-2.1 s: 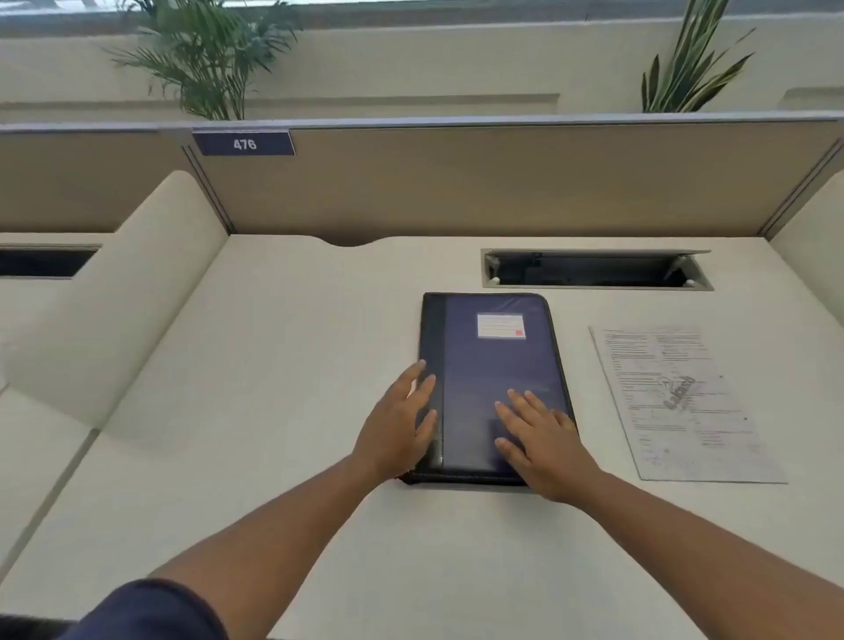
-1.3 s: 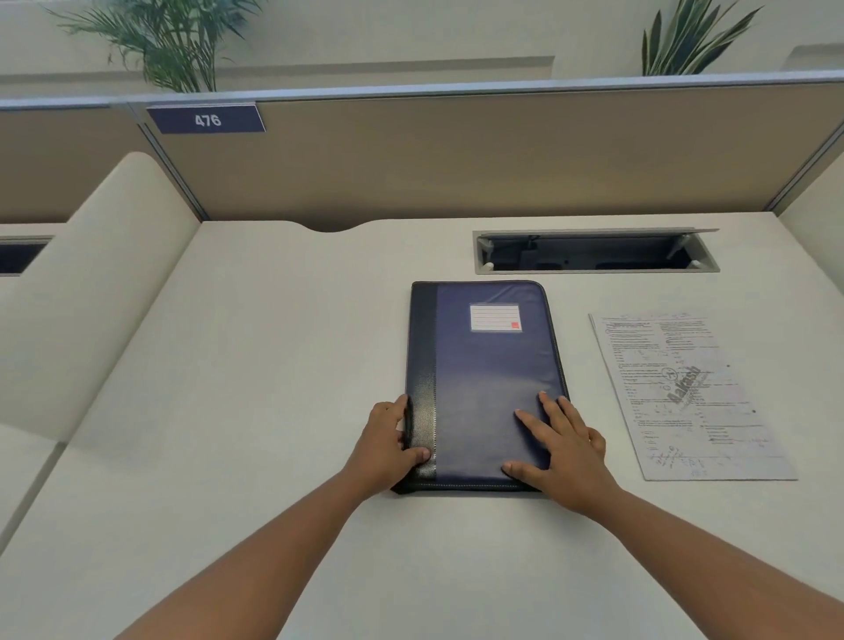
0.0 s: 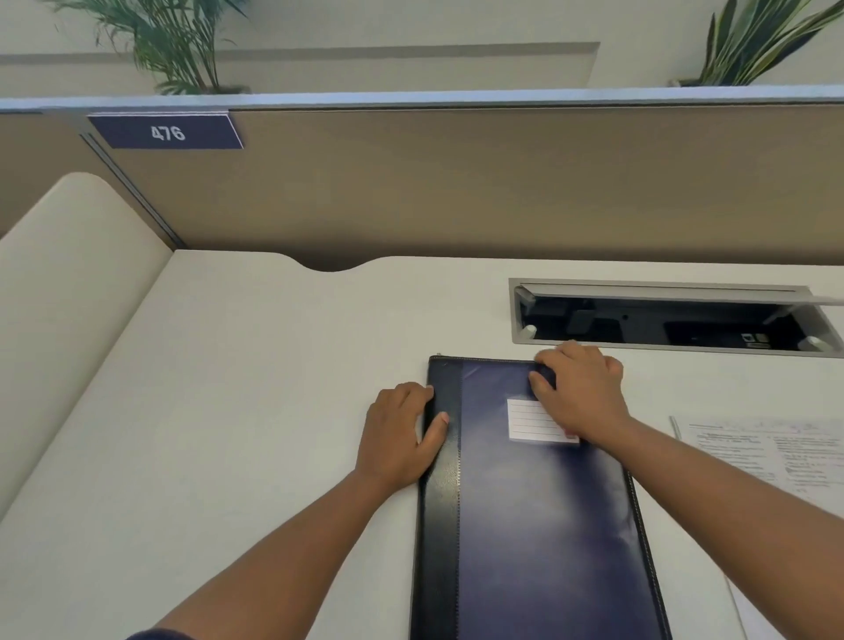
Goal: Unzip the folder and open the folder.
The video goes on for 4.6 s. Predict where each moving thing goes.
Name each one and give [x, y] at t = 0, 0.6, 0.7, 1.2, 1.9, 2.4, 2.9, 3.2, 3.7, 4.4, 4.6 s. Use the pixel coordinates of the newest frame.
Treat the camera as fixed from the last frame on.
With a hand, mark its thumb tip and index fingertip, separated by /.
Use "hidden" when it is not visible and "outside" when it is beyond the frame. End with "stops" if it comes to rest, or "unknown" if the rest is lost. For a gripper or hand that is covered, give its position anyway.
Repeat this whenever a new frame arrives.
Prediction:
navy zip folder: [534, 508] [529, 489] [528, 489] [530, 491] [530, 516] [532, 521] [531, 535] [534, 535] [540, 539] [545, 550] [546, 550]
left hand: [442, 415]/[430, 394] [442, 417]/[430, 392] [442, 416]/[432, 393] [439, 416]/[429, 381] [434, 416]/[427, 403] [436, 415]/[427, 400] [437, 415]/[428, 401] [484, 488]/[464, 424] [521, 636]/[509, 492] outside/[527, 519] outside/[603, 633]
right hand: [532, 373]/[532, 371] [458, 349]/[433, 358] [455, 350]/[439, 360] [512, 350]/[491, 363] [646, 392]/[618, 393] [685, 532]/[657, 526] outside outside/[668, 639] outside outside outside

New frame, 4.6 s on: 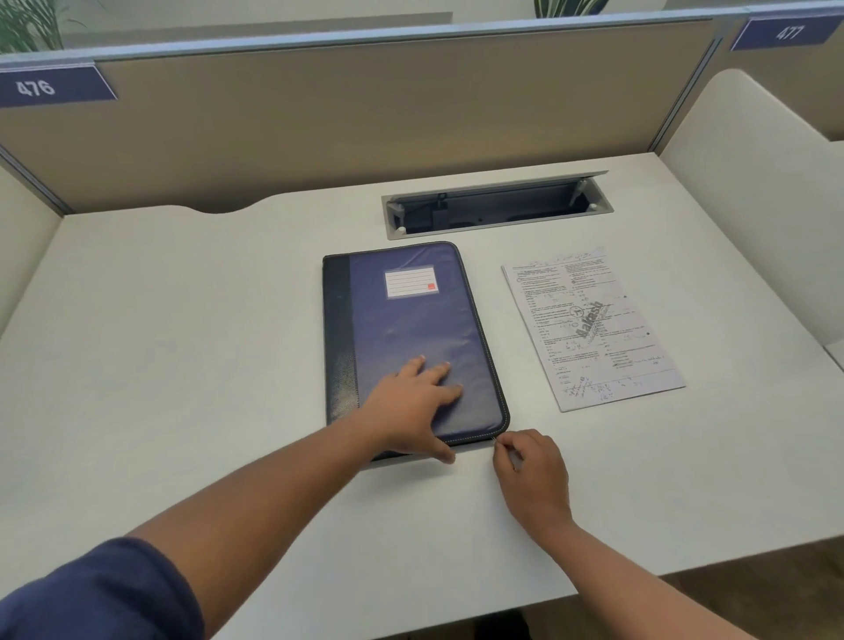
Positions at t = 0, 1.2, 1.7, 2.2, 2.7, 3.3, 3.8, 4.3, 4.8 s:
left hand: [451, 453]/[458, 391] [434, 469]/[437, 461] [461, 452]/[447, 468] [430, 462]/[431, 486] [351, 485]/[351, 506] [326, 486]/[316, 511] [328, 478]/[324, 495] [316, 484]/[311, 500] [345, 423]/[334, 412]
right hand: [504, 450]/[498, 447] [495, 409]/[510, 411] [488, 407]/[511, 418] [487, 409]/[509, 419] [488, 406]/[507, 416] [486, 403]/[506, 414] [484, 401]/[504, 412] [488, 398]/[504, 409] [491, 392]/[505, 402]

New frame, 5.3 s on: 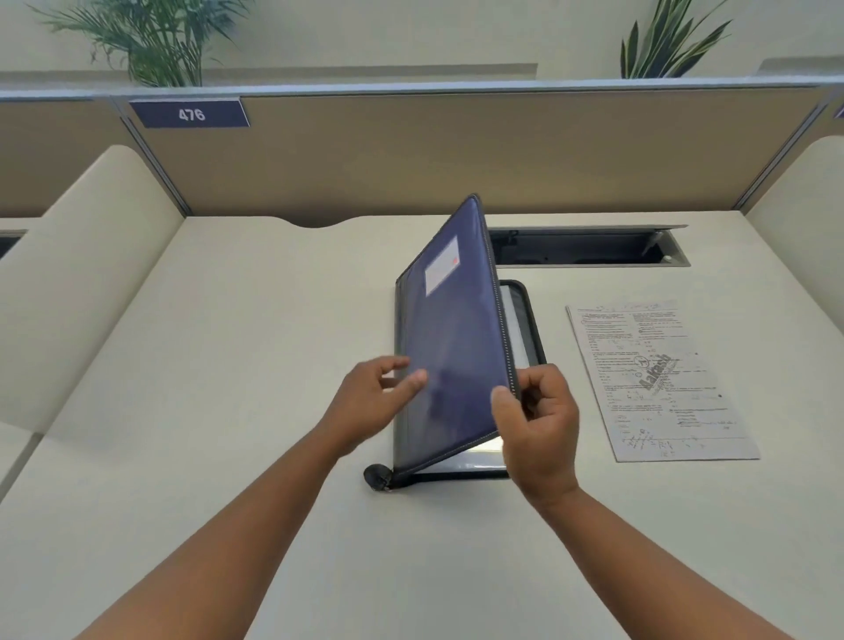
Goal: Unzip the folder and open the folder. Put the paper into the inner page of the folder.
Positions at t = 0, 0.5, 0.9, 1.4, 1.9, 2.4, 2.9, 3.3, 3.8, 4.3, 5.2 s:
navy zip folder: [459, 354] [419, 371] [396, 383] [413, 399] [411, 398] [408, 387] stops
printed paper: [655, 375] [655, 375] [655, 375] [655, 375] [655, 375] [655, 375] [659, 373] [664, 372] [737, 325] [717, 344] [553, 281]
left hand: [426, 375]/[409, 362] [355, 328]/[356, 262] [262, 363]/[267, 307] [291, 424]/[257, 389] [381, 389]/[380, 353] [585, 391]/[592, 379] [600, 376]/[607, 371] [621, 361]/[634, 355] [660, 312]/[672, 300] [645, 329]/[654, 319] [497, 272]/[509, 269]
right hand: [498, 390]/[510, 397] [466, 400]/[480, 368] [510, 435]/[539, 406] [527, 446]/[559, 417] [561, 423]/[584, 401] [658, 407]/[671, 384] [660, 411]/[663, 392] [661, 406]/[682, 383] [768, 361]/[775, 342] [738, 382]/[741, 369] [597, 305]/[587, 297]

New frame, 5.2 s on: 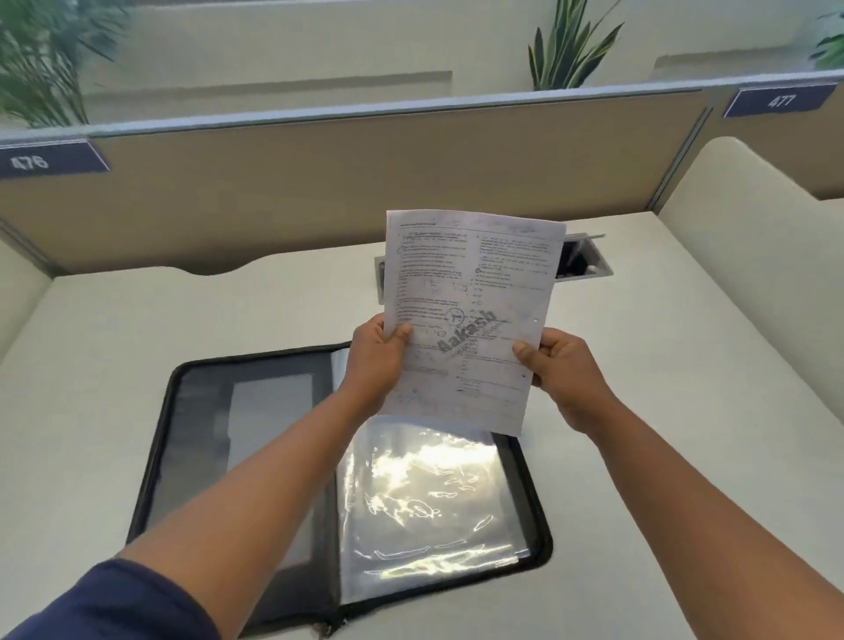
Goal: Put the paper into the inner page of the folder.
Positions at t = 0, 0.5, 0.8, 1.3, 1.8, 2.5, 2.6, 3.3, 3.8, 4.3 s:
printed paper: [467, 323] [423, 300] [438, 263] [408, 242] [389, 240] [408, 271] [409, 276] [405, 276] [391, 294] [391, 315]
left hand: [406, 321]/[417, 316] [322, 332]/[330, 334] [374, 363]/[370, 351] [372, 365]/[375, 368] [365, 368]/[372, 365] [372, 348]/[366, 333] [353, 331]/[351, 317] [345, 331]/[353, 326] [360, 329]/[338, 293] [388, 371]/[332, 285]
right hand: [517, 344]/[506, 336] [471, 308]/[463, 305] [475, 284]/[469, 280] [441, 265]/[438, 260] [422, 272]/[416, 264] [442, 287]/[436, 281] [442, 289]/[436, 284] [442, 291]/[435, 287] [432, 295]/[426, 292] [433, 317]/[426, 317]

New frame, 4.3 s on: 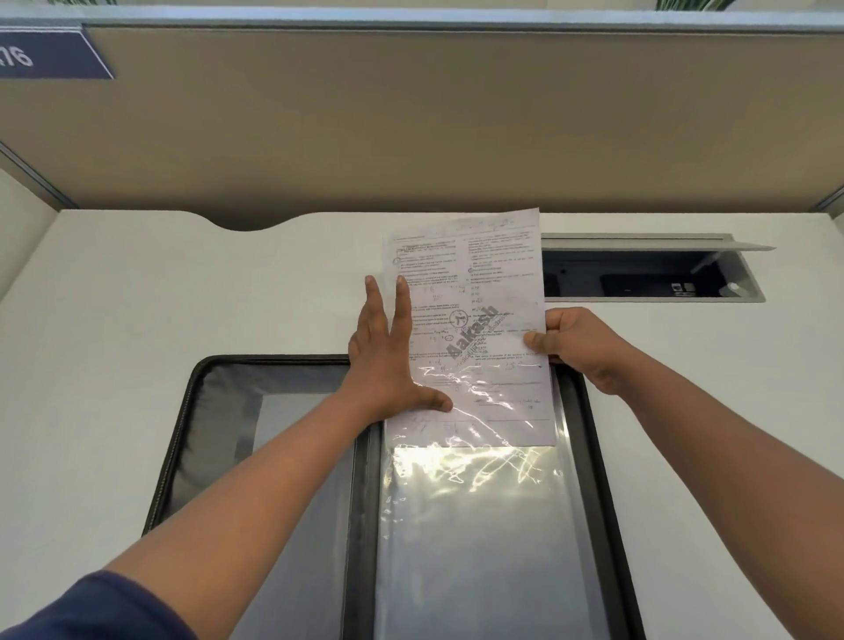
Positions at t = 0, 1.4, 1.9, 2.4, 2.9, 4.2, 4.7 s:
printed paper: [471, 333] [475, 415] [474, 432] [475, 461] [477, 492] [487, 520] [487, 520]
left hand: [458, 409]/[396, 280] [460, 406]/[406, 289] [458, 407]/[410, 293] [456, 405]/[427, 319] [455, 403]/[427, 319] [410, 570]/[394, 485] outside/[404, 587]
right hand: [522, 338]/[512, 335] [529, 344]/[528, 351] [525, 330]/[524, 333] [516, 346]/[511, 349] [502, 359]/[485, 360] [537, 532]/[530, 487] [548, 623]/[568, 547]

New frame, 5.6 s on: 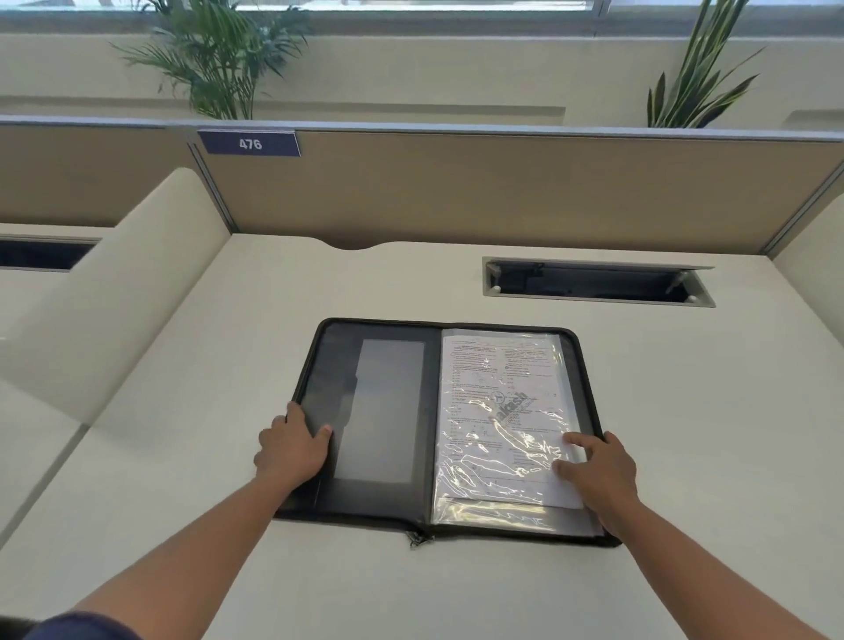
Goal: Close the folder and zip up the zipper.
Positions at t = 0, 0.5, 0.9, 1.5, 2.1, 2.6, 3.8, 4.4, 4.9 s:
navy zip folder: [435, 422] [437, 420] [489, 416] [534, 421] [519, 428] [507, 404] [512, 400] stops
left hand: [321, 425]/[290, 415] [316, 343]/[313, 356] [479, 327]/[463, 343] [492, 422]/[483, 401] [461, 473]/[455, 429] [443, 449]/[438, 418] [411, 512]/[419, 513] [413, 501]/[417, 501] [406, 494]/[408, 495]
right hand: [557, 466]/[563, 441] [568, 457]/[576, 439] [540, 394]/[535, 384] [613, 418]/[604, 419] [597, 462]/[602, 442] [581, 442]/[584, 426] [424, 511]/[433, 532] [437, 514]/[443, 530] [504, 515]/[511, 531]

